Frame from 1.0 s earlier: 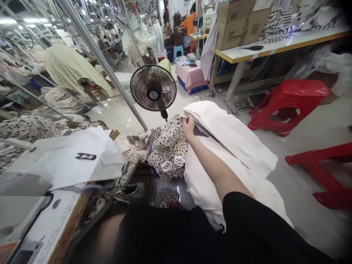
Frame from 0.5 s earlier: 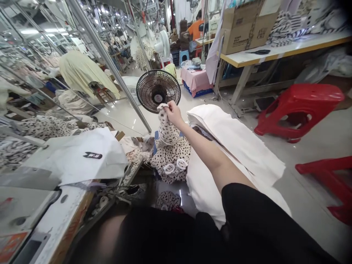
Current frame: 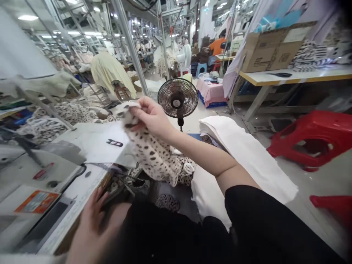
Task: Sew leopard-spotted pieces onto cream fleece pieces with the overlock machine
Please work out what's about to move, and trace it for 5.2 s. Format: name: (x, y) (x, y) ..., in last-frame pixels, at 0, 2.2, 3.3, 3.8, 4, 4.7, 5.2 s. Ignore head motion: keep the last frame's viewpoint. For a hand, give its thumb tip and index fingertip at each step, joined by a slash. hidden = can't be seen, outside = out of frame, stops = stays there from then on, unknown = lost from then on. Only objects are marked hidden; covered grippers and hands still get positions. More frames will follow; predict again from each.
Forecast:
leopard-spotted fabric piece with white-trimmed ears: (151, 150) outside outside outside outside outside outside
left hand: (128, 209)/(101, 185) outside outside outside outside unknown
right hand: (129, 110)/(135, 113) outside outside outside outside outside outside

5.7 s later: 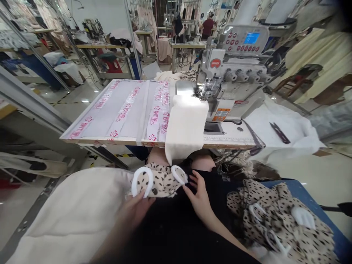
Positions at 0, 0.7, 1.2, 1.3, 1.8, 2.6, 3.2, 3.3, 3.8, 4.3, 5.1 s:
leopard-spotted fabric piece with white-trimmed ears: (159, 181) (176, 190) (169, 178) (166, 179) (169, 149) (184, 137) (185, 127) (185, 127) (190, 131) stops
cream fleece piece: (186, 128) (186, 128) (186, 128) (186, 128) (186, 128) (186, 128) (186, 128) (186, 128) (186, 128) (186, 128) (179, 100)
left hand: (148, 188)/(148, 174) (151, 180)/(158, 173) (112, 178)/(110, 172) (97, 168)/(96, 166) (192, 94)/(186, 96) (204, 96)/(198, 98) (200, 98)/(195, 102) (200, 98)/(194, 102) (200, 104)/(204, 103) (200, 112)/(206, 103) (199, 108)/(203, 105)
right hand: (184, 187)/(189, 172) (180, 184)/(176, 175) (202, 165)/(198, 160) (202, 168)/(199, 163) (189, 184)/(190, 180) (202, 135)/(207, 137) (193, 146)/(198, 149) (192, 146)/(198, 149) (192, 145)/(197, 149) (207, 128)/(205, 123) (208, 102)/(207, 103)

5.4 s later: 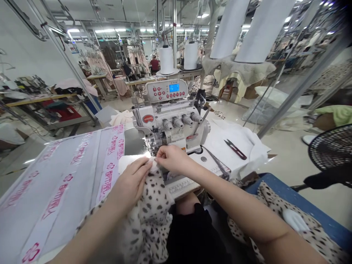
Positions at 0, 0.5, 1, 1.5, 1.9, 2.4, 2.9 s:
leopard-spotted fabric piece with white-trimmed ears: (146, 216) (143, 213) (143, 209) (150, 205) (144, 204) (140, 204) (135, 205)
cream fleece piece: (127, 164) (125, 161) (127, 157) (128, 156) (142, 170) (156, 184) (171, 198)
left hand: (147, 174)/(154, 164) (148, 164)/(153, 157) (148, 164)/(150, 158) (149, 162)/(150, 161) (146, 154)/(147, 153) (141, 149)/(140, 153) (137, 137)/(138, 139)
right hand: (158, 159)/(160, 162) (160, 150)/(160, 153) (158, 178)/(166, 180) (162, 196)/(182, 195) (162, 199)/(180, 202) (163, 211)/(180, 216) (160, 177)/(164, 186)

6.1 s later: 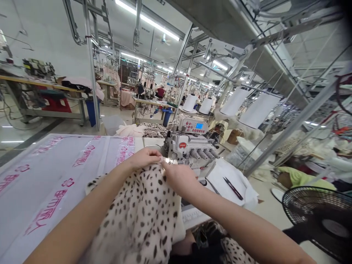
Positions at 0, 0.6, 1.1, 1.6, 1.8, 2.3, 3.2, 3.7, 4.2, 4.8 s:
leopard-spotted fabric piece with white-trimmed ears: (140, 216) (137, 218) (138, 216) (143, 208) (145, 206) (142, 213) (139, 216) stops
black and red thread snips: (233, 188) (233, 188) (231, 186) (231, 185) (233, 187) (221, 178) (179, 175) (179, 170) (173, 168) (171, 167)
right hand: (170, 172)/(163, 164) (175, 169)/(176, 172) (231, 186)/(228, 181) (235, 191)/(236, 189) (234, 188)/(236, 187) (229, 186)/(233, 189) (185, 178)/(181, 187) (181, 177)/(183, 175) (174, 175)/(180, 176) (172, 173)/(179, 175)

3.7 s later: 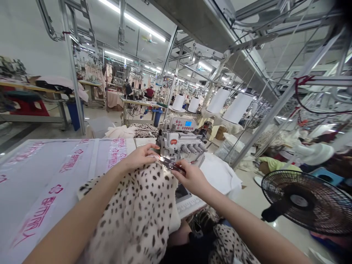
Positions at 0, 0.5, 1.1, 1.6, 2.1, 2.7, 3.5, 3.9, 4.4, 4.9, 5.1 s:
black and red thread snips: (172, 166) (166, 164) (164, 163) (165, 164) (164, 164) (164, 163) (154, 182) (211, 171) (214, 172) (214, 177) (216, 179)
left hand: (158, 160)/(159, 150) (156, 157)/(158, 149) (155, 158)/(158, 150) (156, 158)/(159, 151) (155, 158)/(159, 152) (154, 159)/(159, 152) (155, 160)/(158, 153) (144, 142)/(141, 135) (157, 154)/(156, 157) (157, 158)/(152, 156) (146, 150)/(143, 149)
right hand: (174, 171)/(176, 169) (167, 170)/(173, 171) (165, 168)/(172, 170) (167, 169)/(172, 172) (166, 169)/(171, 171) (165, 170)/(171, 173) (159, 190)/(165, 190) (211, 179)/(211, 181) (215, 173)/(216, 174) (216, 177)/(215, 174) (205, 183)/(202, 179)

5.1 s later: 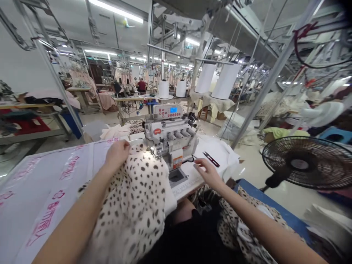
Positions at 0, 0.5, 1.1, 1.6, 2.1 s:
leopard-spotted fabric piece with white-trimmed ears: (132, 202) (133, 203) (132, 189) (142, 210) (144, 253)
cream fleece piece: (170, 198) (169, 208) (163, 210) (174, 221) (183, 238)
left hand: (132, 146)/(131, 146) (171, 261)/(169, 262) (126, 244)/(122, 230) outside outside
right hand: (197, 166)/(195, 163) (170, 247)/(166, 241) (179, 248)/(175, 241) outside outside

